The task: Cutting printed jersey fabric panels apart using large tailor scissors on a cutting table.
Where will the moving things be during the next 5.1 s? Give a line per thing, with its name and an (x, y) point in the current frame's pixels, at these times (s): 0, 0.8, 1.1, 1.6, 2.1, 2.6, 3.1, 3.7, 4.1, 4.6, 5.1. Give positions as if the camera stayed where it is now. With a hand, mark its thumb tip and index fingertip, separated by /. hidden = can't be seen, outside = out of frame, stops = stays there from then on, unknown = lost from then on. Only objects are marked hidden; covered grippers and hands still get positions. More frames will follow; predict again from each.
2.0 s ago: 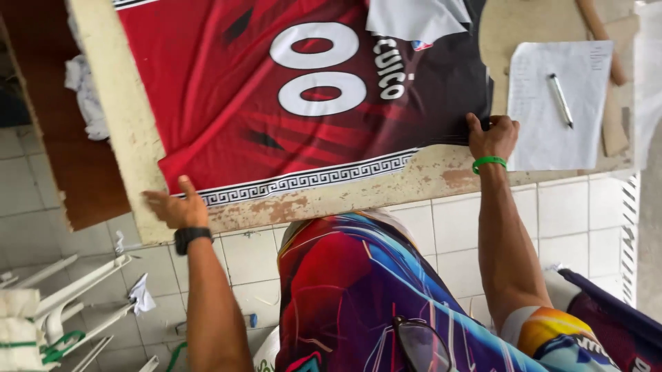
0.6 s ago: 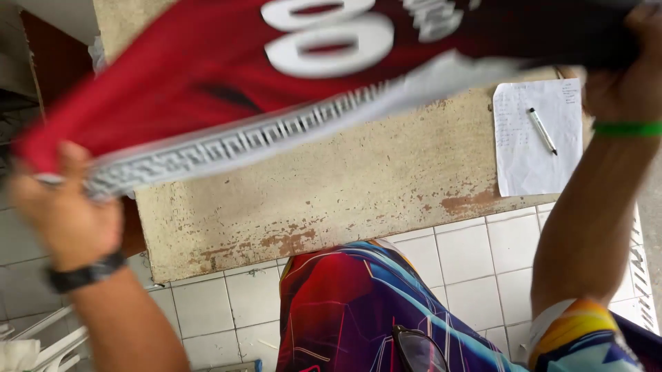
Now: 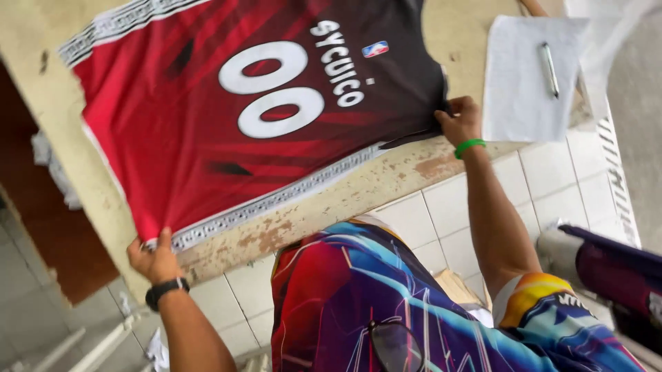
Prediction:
red and black jersey back panel, SYCUICO 00: (264, 103) (268, 96) (267, 96) (263, 88) (261, 88) (253, 83) (259, 89) (259, 89) (259, 89) (259, 89) (275, 98)
red jersey front panel, number 15, white reverse: hidden hidden hidden hidden hidden hidden outside outside (237, 121) (325, 137) (404, 154)
white handwritten paper sheet: (533, 80) (515, 71) (507, 73) (510, 80) stops
white pen with black tip: (550, 69) (509, 74) stops
left hand: (168, 228)/(140, 234) (257, 206)/(242, 194) (220, 208)/(199, 203) (145, 195)/(133, 199) (98, 63)/(73, 63) (54, 29)/(52, 32) outside outside (246, 157)/(230, 116) (245, 147)/(236, 129) (133, 41)/(89, 2)
right hand: (438, 110)/(452, 104) (485, 98)/(498, 81) (470, 100)/(479, 84) (393, 123)/(404, 115) (342, 140)/(353, 130) (342, 139)/(355, 130) (342, 140)/(363, 133) (339, 134)/(356, 123) (268, 144)/(274, 127) (333, 154)/(340, 148) (418, 178)/(425, 164)

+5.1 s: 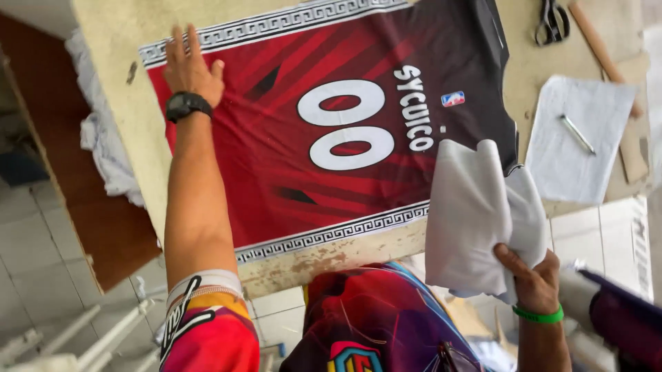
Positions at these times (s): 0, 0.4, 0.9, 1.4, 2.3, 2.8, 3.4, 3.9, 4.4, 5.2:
red and black jersey back panel, SYCUICO 00: (336, 124) (317, 139) (286, 151) (287, 150) (271, 102) (281, 125) stops
red jersey front panel, number 15, white reverse: (481, 217) (489, 204) (507, 158) (550, 180) (465, 101) (469, 102) (443, 113) (430, 113) (432, 114) (573, 17)
left hand: (220, 62)/(189, 24) (176, 97)/(161, 107) (213, 251)/(189, 256) (365, 86)/(343, 51) (400, 177)/(389, 155) (462, 141)/(465, 125) (461, 143)/(450, 139) (444, 87)/(428, 87) (418, 88)/(413, 89) outside
right hand: (498, 247)/(501, 230) (500, 229)/(499, 222) (518, 170)/(524, 169) (555, 192)/(560, 191) (518, 166)/(524, 148) (495, 161)/(495, 152) (482, 151)/(481, 143) (452, 94)/(450, 91) (446, 78)/(444, 80) unknown

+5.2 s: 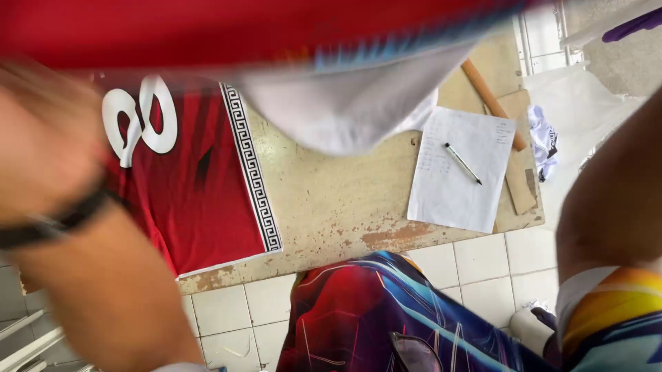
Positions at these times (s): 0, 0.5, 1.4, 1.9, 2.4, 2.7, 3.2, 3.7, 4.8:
red and black jersey back panel, SYCUICO 00: (165, 150) (165, 150) (165, 150) (165, 150) (165, 150) (165, 150) (165, 181) (125, 188) outside
red jersey front panel, number 15, white reverse: (331, 52) (336, 62) (342, 75) (355, 85) (342, 91) (334, 91) (293, 121) stops

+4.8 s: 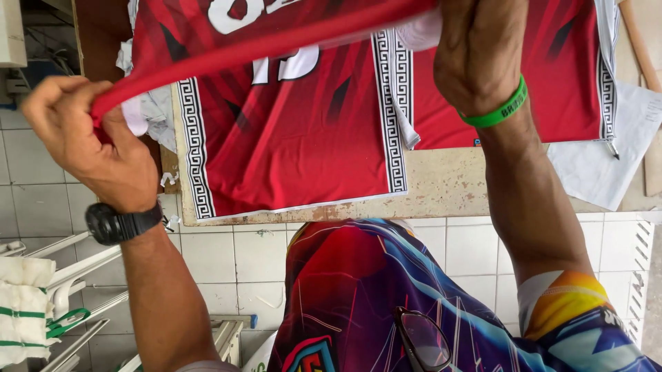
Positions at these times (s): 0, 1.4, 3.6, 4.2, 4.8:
red and black jersey back panel, SYCUICO 00: (259, 31) outside hidden hidden hidden
red jersey front panel, number 15, white reverse: (543, 67) (543, 67) (543, 67) (543, 67) (604, 106)
red and black jersey back panel, ROLLON 15: (295, 119) (295, 119) outside (527, 59) (556, 45)
left hand: (101, 104)/(108, 85) outside (356, 54)/(348, 79) (405, 143)/(407, 137) (434, 154)/(415, 137)
right hand: (484, 0)/(470, 29) (425, 201)/(429, 187) outside (602, 138)/(601, 126) outside

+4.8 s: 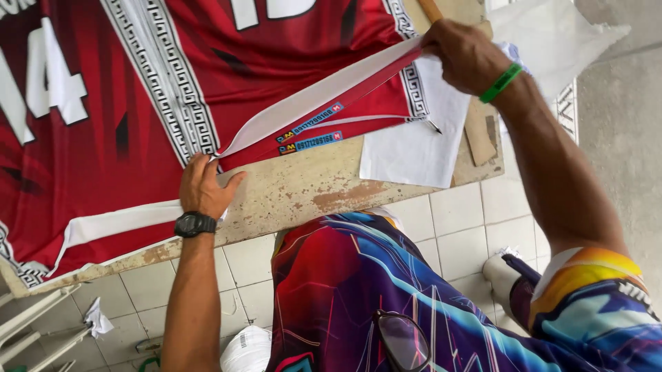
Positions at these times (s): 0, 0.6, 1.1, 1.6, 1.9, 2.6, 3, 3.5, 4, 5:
red jersey front panel, number 15, white reverse: (316, 119) (296, 85) hidden hidden hidden hidden hidden hidden hidden hidden
red and black jersey back panel, ROLLON 15: (290, 46) outside outside (197, 19) (260, 53) (275, 123) (281, 96) (258, 86) (295, 139) (365, 158)
left hand: (243, 173)/(215, 160) (210, 157)/(209, 162) outside (27, 202)/(42, 194) (186, 197)/(187, 196) (145, 183)/(145, 183) (186, 30)/(163, 5) (157, 99)/(156, 97) (191, 121)/(184, 99) (311, 185)/(311, 168)
right hand: (421, 52)/(422, 44) outside unknown

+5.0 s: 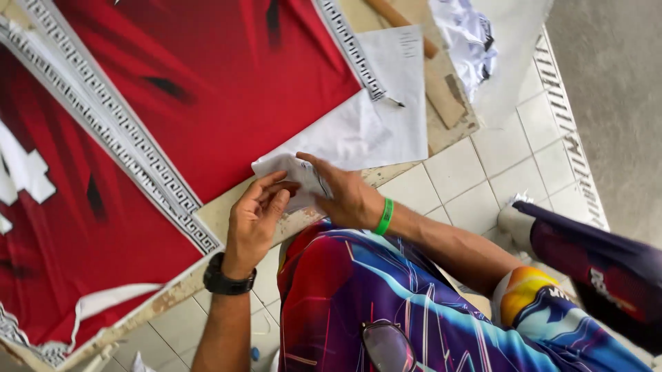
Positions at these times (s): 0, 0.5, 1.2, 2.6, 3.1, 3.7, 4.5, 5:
red and black jersey back panel, ROLLON 15: (321, 150) (328, 144) (395, 139) (410, 122) stops
red and black jersey back panel, ROLLON 14: (67, 217) (67, 217) (67, 217) (93, 222) (116, 222) (120, 218) (52, 240) (23, 191)
left hand: (282, 191)/(279, 174) (314, 168)/(299, 160) (274, 204)/(268, 187) (101, 319)/(77, 317) (61, 358)/(47, 356) (69, 338)/(56, 349) outside outside
right hand: (318, 203)/(303, 153) (362, 161)/(355, 176) (416, 132)/(436, 107) (129, 271)/(126, 267) (180, 268)/(175, 264) (202, 249)/(203, 246) (108, 255)/(97, 253) (145, 117)/(140, 124)

